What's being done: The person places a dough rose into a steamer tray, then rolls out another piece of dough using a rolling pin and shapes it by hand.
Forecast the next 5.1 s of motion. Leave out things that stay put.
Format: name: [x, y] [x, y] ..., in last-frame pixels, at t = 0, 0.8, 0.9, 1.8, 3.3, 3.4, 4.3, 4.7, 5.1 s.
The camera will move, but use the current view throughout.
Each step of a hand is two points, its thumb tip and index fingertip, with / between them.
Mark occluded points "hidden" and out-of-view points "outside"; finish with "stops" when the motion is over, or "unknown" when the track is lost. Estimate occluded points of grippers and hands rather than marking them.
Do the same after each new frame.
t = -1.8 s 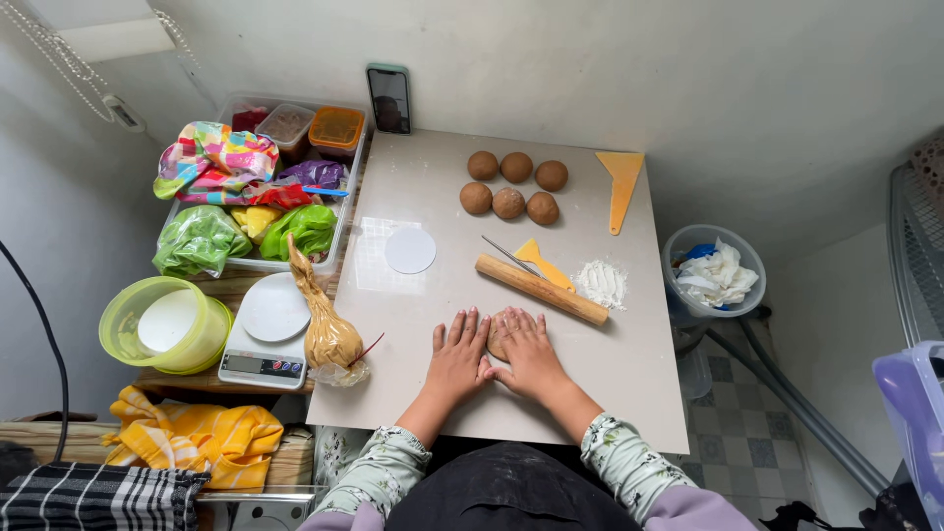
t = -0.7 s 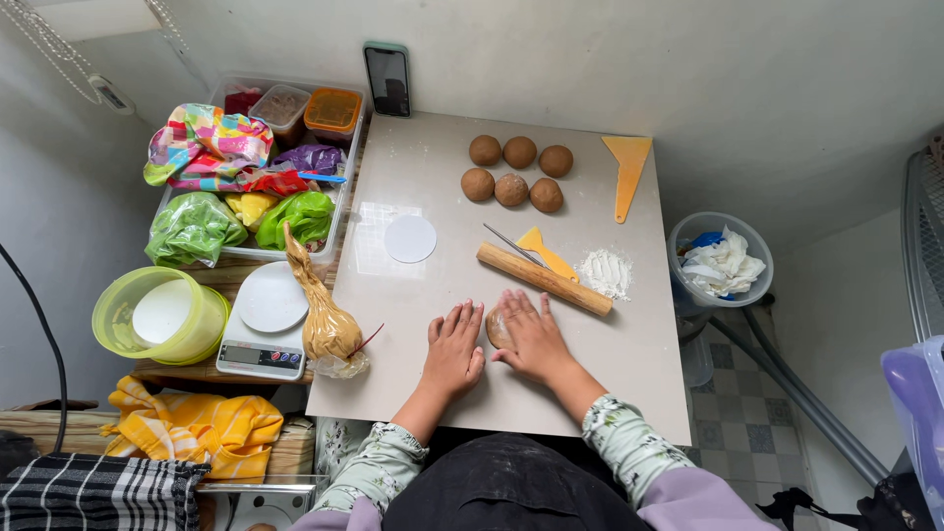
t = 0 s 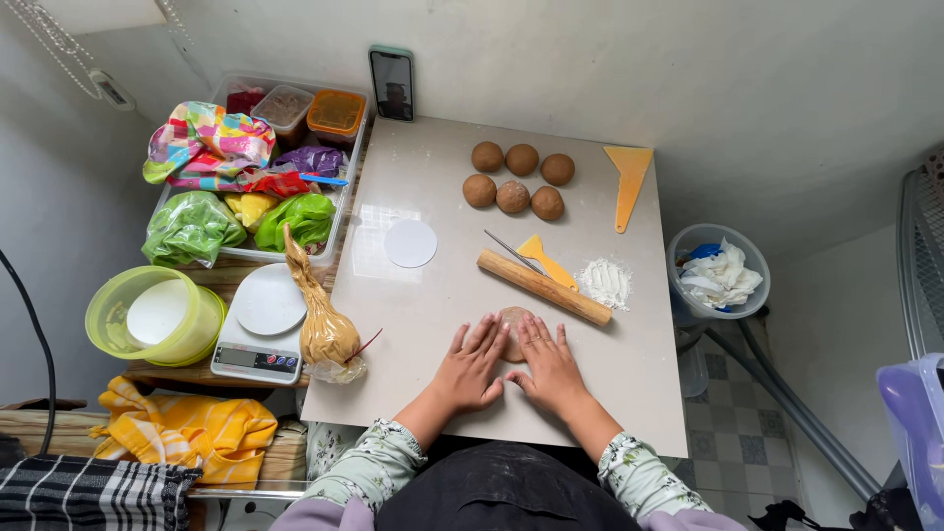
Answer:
left hand: [502, 383]/[508, 328] [502, 367]/[479, 317] [502, 372]/[484, 319] [515, 387]/[524, 333] [537, 400]/[541, 333] [540, 408]/[541, 339] [511, 380]/[513, 322] [506, 370]/[511, 309] [512, 365]/[495, 306]
right hand: [502, 380]/[518, 327] [509, 379]/[537, 331] [508, 385]/[534, 335] [512, 391]/[539, 346] [537, 376]/[552, 336] [537, 377]/[553, 336] [501, 374]/[517, 323] [495, 354]/[513, 309] [506, 357]/[529, 312]

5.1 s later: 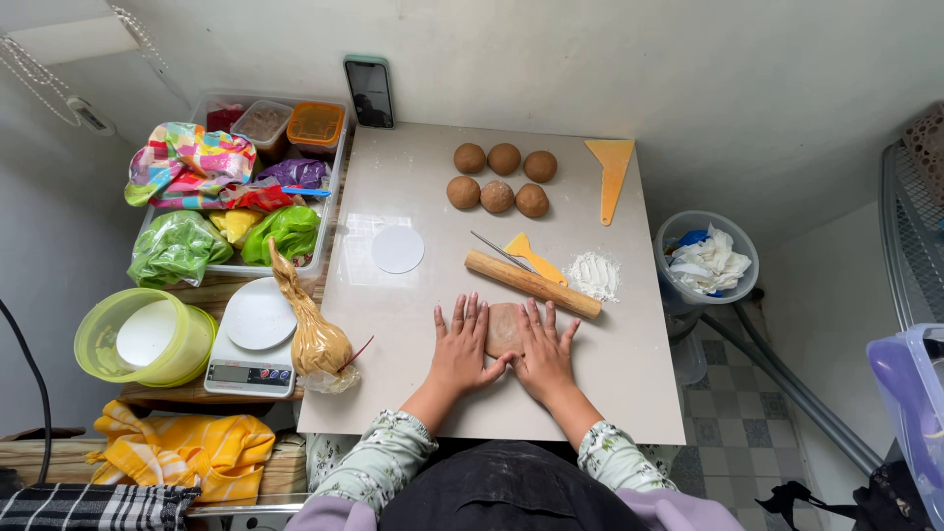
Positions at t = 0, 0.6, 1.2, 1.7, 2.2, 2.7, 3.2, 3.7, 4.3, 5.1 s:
left hand: [506, 362]/[486, 305] [509, 385]/[499, 329] [520, 400]/[524, 342] [541, 379]/[519, 315] [526, 370]/[499, 309] [509, 378]/[488, 329] [507, 380]/[496, 333] [505, 385]/[507, 339] [505, 382]/[507, 337] [486, 349]/[477, 311]
right hand: [500, 355]/[521, 308] [498, 385]/[518, 331] [548, 356]/[579, 317] [542, 355]/[571, 316] [542, 353]/[572, 316] [496, 384]/[511, 333] [497, 381]/[510, 333] [497, 379]/[508, 334] [499, 375]/[510, 332] [555, 316]/[559, 286]

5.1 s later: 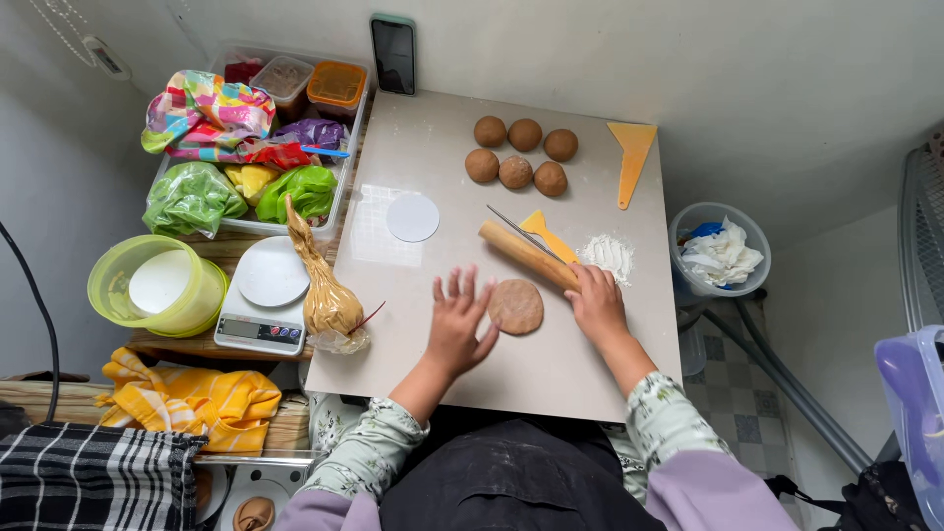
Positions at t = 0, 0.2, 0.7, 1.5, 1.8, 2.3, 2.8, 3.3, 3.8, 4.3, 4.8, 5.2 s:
wooden rolling pin: [540, 261] [516, 313] [516, 319] [522, 286] [522, 286] [519, 268] [532, 302] [555, 299] [529, 302] [552, 312] [532, 315] [505, 314]
left hand: [499, 320]/[493, 280] [488, 282]/[476, 241] [488, 300]/[474, 268] [498, 295]/[474, 279] [497, 290]/[477, 273] [496, 241]/[473, 238] [534, 257]/[519, 252] [554, 243]/[536, 238] [511, 341]/[495, 308] [535, 376]/[535, 331] [484, 293]/[502, 279] [460, 294]/[489, 278]
right hand: [565, 295]/[571, 266] [548, 329]/[543, 301] [536, 344]/[537, 309] [550, 303]/[555, 280] [542, 299]/[551, 280] [539, 264]/[558, 265] [533, 339]/[552, 331] [560, 323]/[577, 325] [553, 297]/[539, 269] [580, 319]/[572, 300] [550, 355]/[559, 322] [508, 366]/[523, 318]

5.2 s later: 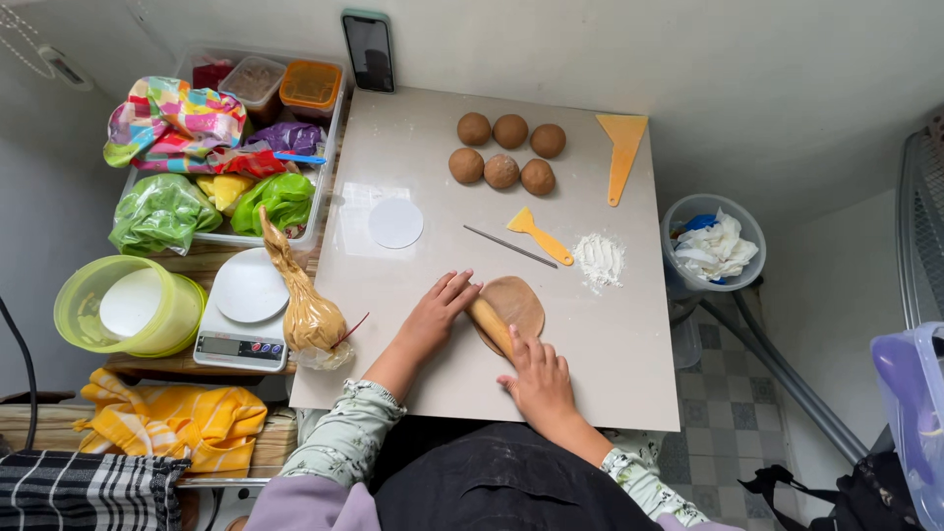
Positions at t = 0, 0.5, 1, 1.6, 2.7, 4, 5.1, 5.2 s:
wooden rolling pin: [493, 326] [491, 317] [476, 301] [504, 291] [541, 285] [503, 317] [493, 288] [494, 282]
left hand: [447, 305]/[476, 288] [464, 338]/[455, 320] [465, 325]/[437, 315] [489, 295]/[470, 275] [524, 274]/[500, 254] [461, 302]/[489, 279] [469, 298]/[462, 281] [466, 286]/[460, 273]
right hand: [497, 378]/[511, 329] [523, 312]/[511, 299] [500, 281]/[494, 276] [523, 289]/[542, 274] [547, 307]/[563, 284] [514, 349]/[526, 315] [520, 286]/[510, 276] [519, 275]/[510, 267]

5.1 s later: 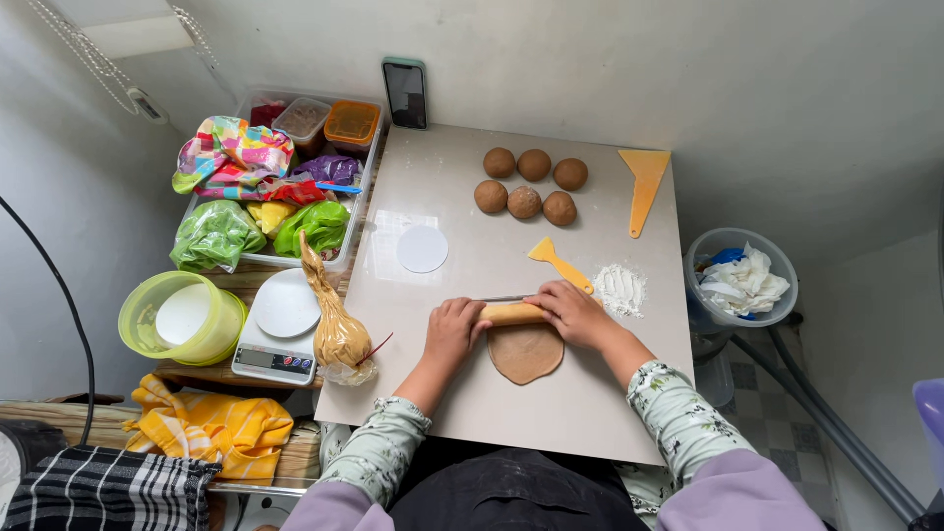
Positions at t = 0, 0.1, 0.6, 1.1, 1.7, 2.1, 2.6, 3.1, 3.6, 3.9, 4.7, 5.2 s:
wooden rolling pin: [512, 313] [513, 307] [568, 252] [560, 249] [563, 230] stops
left hand: [489, 322]/[484, 306] [487, 310]/[481, 298] [480, 294]/[469, 266] [523, 376]/[522, 314] [524, 386]/[519, 312] [526, 415]/[522, 340] [531, 443]/[526, 358] [534, 443]/[523, 358] [534, 407]/[502, 332] [534, 395]/[503, 323] [512, 311]/[506, 306] [522, 304]/[521, 309]
right hand: [540, 312]/[530, 302] [539, 301]/[530, 293] [576, 272]/[587, 247] [561, 263]/[568, 239] [525, 334]/[519, 300] [518, 385]/[532, 330] [513, 410]/[527, 350] [518, 398]/[546, 341] [527, 380]/[555, 329] [526, 373]/[551, 318] [522, 306]/[523, 297] [534, 297]/[530, 298]

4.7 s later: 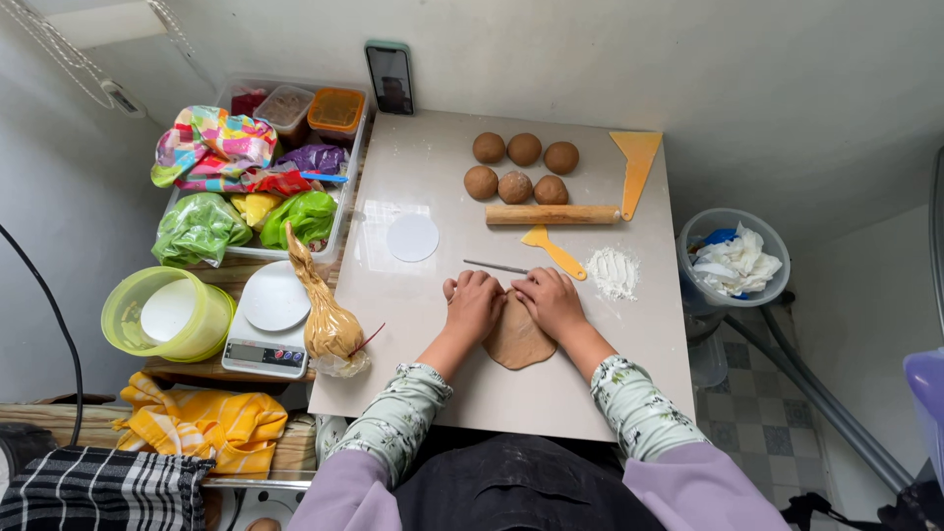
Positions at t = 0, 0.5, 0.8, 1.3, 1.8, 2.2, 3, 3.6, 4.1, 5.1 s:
flattened brown dough piece: [518, 330] [523, 334] [528, 297] [512, 334] [508, 339] [514, 337] [506, 336] [513, 329] [513, 329] [515, 337]
left hand: [504, 301]/[498, 296] [514, 294]/[513, 299] [527, 296]/[525, 289] [517, 374]/[502, 325] [512, 361]/[503, 305] [513, 365]/[496, 303] [498, 363]/[468, 306] [490, 368]/[463, 303] [489, 370]/[462, 304] [515, 416]/[507, 342]
right hand: [515, 295]/[516, 287] [526, 286]/[522, 288] [540, 292]/[537, 292] [513, 371]/[527, 320] [505, 341]/[506, 305] [536, 316]/[550, 280] [501, 336]/[508, 292] [469, 373]/[464, 336] [471, 383]/[474, 326] [563, 311]/[600, 277]

